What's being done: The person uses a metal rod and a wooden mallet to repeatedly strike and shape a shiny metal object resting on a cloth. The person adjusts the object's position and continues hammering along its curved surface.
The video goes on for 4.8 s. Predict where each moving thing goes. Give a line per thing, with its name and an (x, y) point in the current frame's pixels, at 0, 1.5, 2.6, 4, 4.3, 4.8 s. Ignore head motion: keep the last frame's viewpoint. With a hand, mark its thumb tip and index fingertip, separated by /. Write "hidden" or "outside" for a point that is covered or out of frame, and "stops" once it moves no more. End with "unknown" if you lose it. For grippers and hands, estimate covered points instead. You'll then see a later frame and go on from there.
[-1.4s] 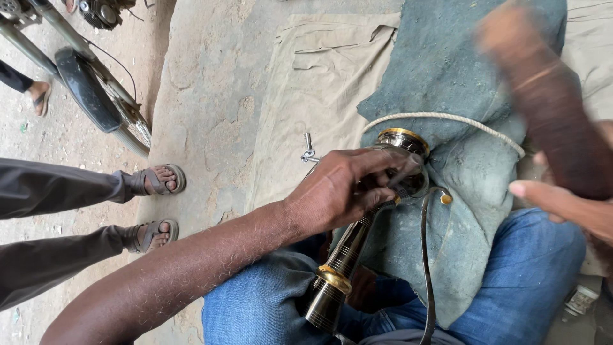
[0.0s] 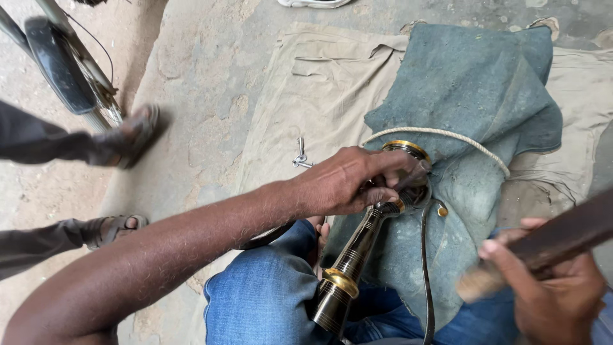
dark wooden mallet stick: (548, 242) (495, 134) (474, 241) (482, 249) (470, 263) (424, 252)
small metal chisel rod: (407, 179) (381, 166) (246, 182) (486, 249) (428, 199) (432, 190)
shiny metal ewer with gold bands: (367, 230) (377, 232) (376, 232) (349, 196) (320, 204) (318, 200)
left hand: (399, 202)/(413, 173) (384, 192)/(380, 171) (240, 174)/(254, 192) (451, 253)/(478, 246) (404, 196)/(428, 196) (409, 190)/(438, 182)
right hand: (513, 257)/(519, 235) (535, 183)/(541, 158) (434, 307)/(452, 268) (449, 299)/(472, 275) (419, 310)/(438, 283) (400, 305)/(416, 276)

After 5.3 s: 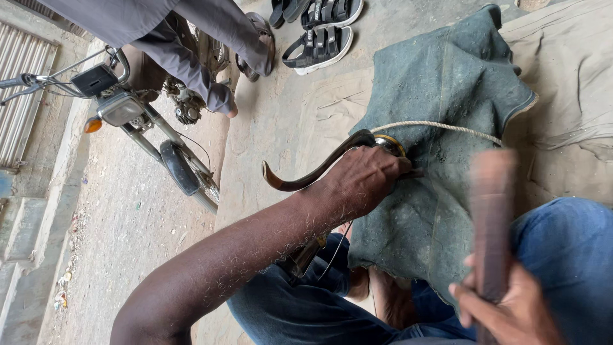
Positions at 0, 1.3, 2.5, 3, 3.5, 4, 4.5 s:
dark wooden mallet stick: (491, 240) (464, 219) (465, 144) (570, 212) (558, 172) (541, 138) (529, 144)
small metal chisel rod: (408, 173) (400, 162) hidden (171, 140) (367, 163) (383, 151) (383, 151)
shiny metal ewer with gold bands: (340, 209) (339, 204) (343, 206) (337, 189) (316, 191) (324, 193) (320, 188)
left hand: (392, 170)/(413, 166) (383, 167)/(399, 160) (361, 180)/(369, 134) (213, 136)/(204, 122) (347, 183)/(361, 170) (372, 173)/(374, 165) (373, 172)/(376, 163)
right hand: (455, 289)/(469, 261) (449, 276)/(468, 261) (475, 203)/(483, 180) (533, 254)/(549, 241) (525, 231)/(539, 197) (548, 206)/(555, 148) (542, 205)/(544, 148)

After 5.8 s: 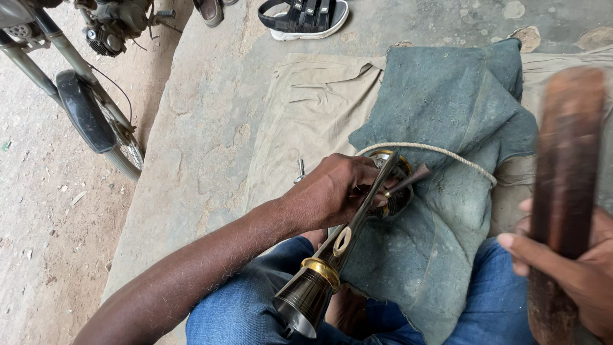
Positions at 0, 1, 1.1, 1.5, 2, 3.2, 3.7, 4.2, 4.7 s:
dark wooden mallet stick: (562, 201) (572, 236) (582, 216) (546, 222) outside (533, 145) (526, 74) outside outside
small metal chisel rod: (402, 184) (403, 181) (405, 179) (413, 182) (413, 180) (384, 159) (382, 157) (369, 158) (359, 156)
shiny metal ewer with gold bands: (345, 236) (337, 239) (339, 237) (329, 235) (329, 235) (335, 236) (332, 234) (336, 232) (325, 231)
left hand: (384, 204)/(394, 188) (379, 200)/(383, 191) (380, 198)/(380, 189) (385, 200)/(386, 189) (384, 199)/(397, 182) (375, 186)/(387, 156) (372, 185)/(382, 159) (369, 190)/(366, 174) (361, 187)/(366, 162)
right hand: (519, 239)/(535, 218) (514, 276)/(530, 257) (522, 269)/(544, 241) (531, 280)/(552, 241) (545, 279)/(560, 231) (562, 202)/(560, 140) (550, 165)/(530, 118) (523, 95)/(525, 61) (576, 110)/(574, 59)

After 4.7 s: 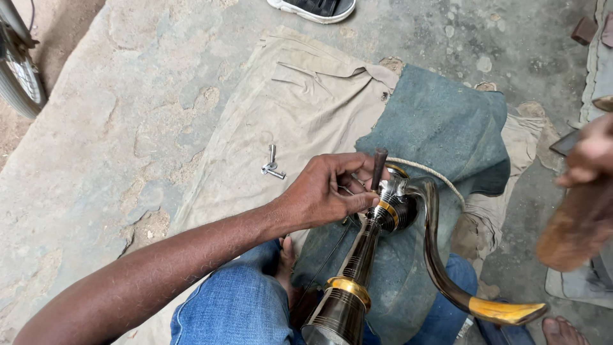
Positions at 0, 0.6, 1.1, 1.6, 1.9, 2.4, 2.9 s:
dark wooden mallet stick: (579, 218) (496, 100) (466, 79) (428, 130) (463, 84) (453, 83) outside
small metal chisel rod: (376, 174) (378, 175) (368, 176) (359, 182) (359, 180) (361, 182) (380, 181)
left hand: (373, 205)/(382, 181) (376, 203)/(382, 177) (375, 203)/(368, 191) (374, 206)/(366, 194) (374, 201)/(367, 192) (375, 206)/(366, 193) (382, 207)/(386, 190)
right hand: (533, 175)/(543, 136) (529, 167)/(519, 107) (527, 141)/(495, 96) (521, 137)/(468, 93) (532, 121)/(500, 77) (519, 133)/(489, 92) (548, 141)/(562, 122)

